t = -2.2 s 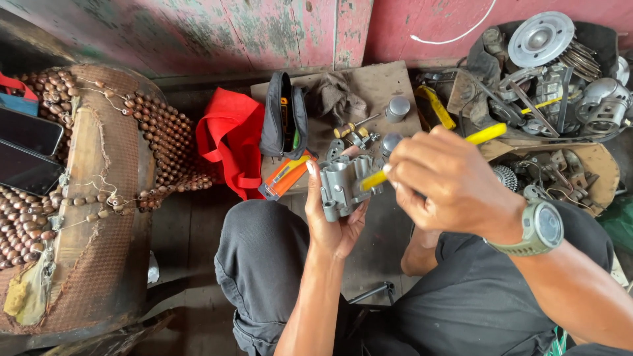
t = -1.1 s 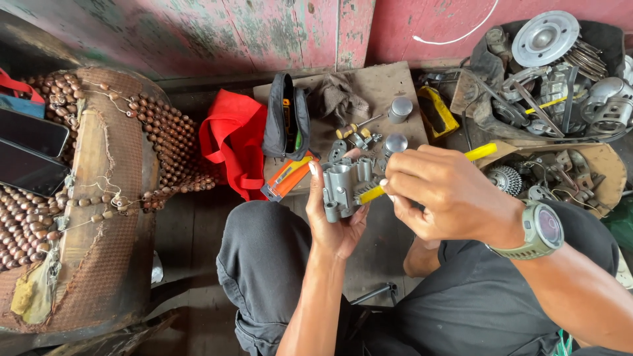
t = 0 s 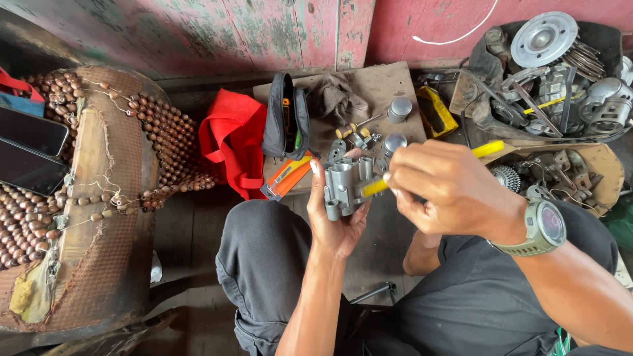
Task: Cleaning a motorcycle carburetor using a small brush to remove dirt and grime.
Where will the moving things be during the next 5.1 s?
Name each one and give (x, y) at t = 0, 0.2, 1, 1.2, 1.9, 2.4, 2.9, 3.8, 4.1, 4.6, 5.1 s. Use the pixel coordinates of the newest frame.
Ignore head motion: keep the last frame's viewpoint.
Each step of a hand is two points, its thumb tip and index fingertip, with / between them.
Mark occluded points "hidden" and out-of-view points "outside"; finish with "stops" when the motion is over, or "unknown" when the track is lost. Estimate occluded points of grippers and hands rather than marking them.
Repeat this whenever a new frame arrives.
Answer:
small yellow-handled brush: (431, 169) (433, 168) (438, 163) (437, 167) (433, 167) (448, 153) (425, 165) (429, 160) (432, 163) (428, 173) (438, 158)
left hand: (312, 162)/(362, 154) (310, 163)/(360, 153) (310, 163)/(359, 153) (309, 164)/(357, 153) (306, 165)/(353, 152) (305, 164)/(355, 152) (309, 163)/(359, 153) (309, 164)/(359, 154) (308, 165)/(354, 152) stops
right hand: (395, 180)/(405, 189) (400, 177)/(407, 188) (403, 168)/(410, 179) (403, 174)/(409, 181) (400, 173)/(407, 182) (410, 161)/(418, 173) (390, 183)/(392, 186) (394, 181)/(397, 185) (398, 181)/(401, 187) (394, 188)/(402, 195) (402, 175)/(407, 182)

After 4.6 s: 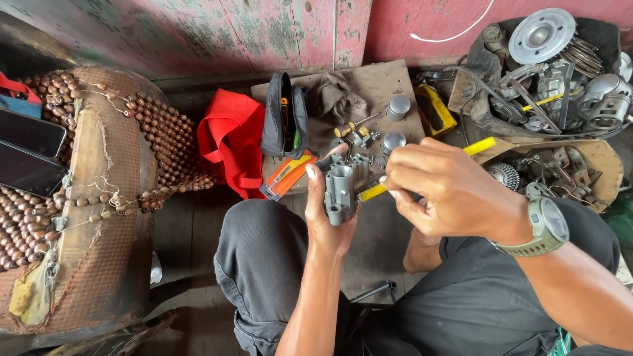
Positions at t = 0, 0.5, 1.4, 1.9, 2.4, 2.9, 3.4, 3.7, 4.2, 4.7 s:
small yellow-handled brush: (426, 170) (436, 156) (437, 150) (431, 157) (429, 158) (440, 152) (421, 162) (419, 162) (427, 154) (431, 152)
left hand: (308, 167)/(348, 146) (306, 163)/(350, 149) (311, 161)/(364, 156) (314, 163)/(367, 157) (311, 163)/(364, 155) stops
right hand: (392, 185)/(400, 192) (401, 172)/(405, 180) (402, 175)/(402, 178) (392, 180)/(398, 185) (393, 180)/(394, 183) (404, 171)/(410, 178) (385, 183)/(388, 187) (385, 184)/(387, 190) (392, 176)/(396, 180) (398, 175)/(400, 181)

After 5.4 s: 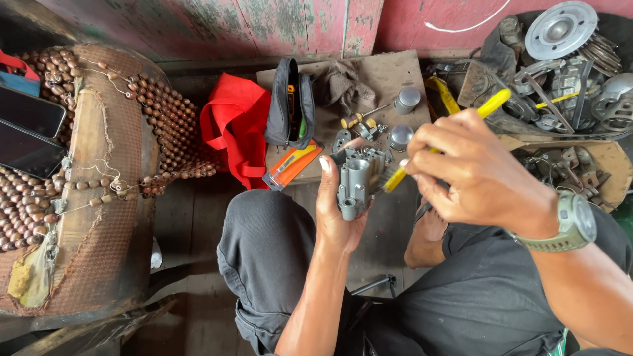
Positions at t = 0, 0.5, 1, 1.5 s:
small yellow-handled brush: (447, 140) (435, 178) (446, 181) (442, 184)
left hand: (323, 159)/(362, 141) (337, 160)/(350, 145) stops
right hand: (413, 169)/(413, 174) (394, 191)/(399, 191) (401, 191)/(410, 196) (403, 187)/(406, 191)

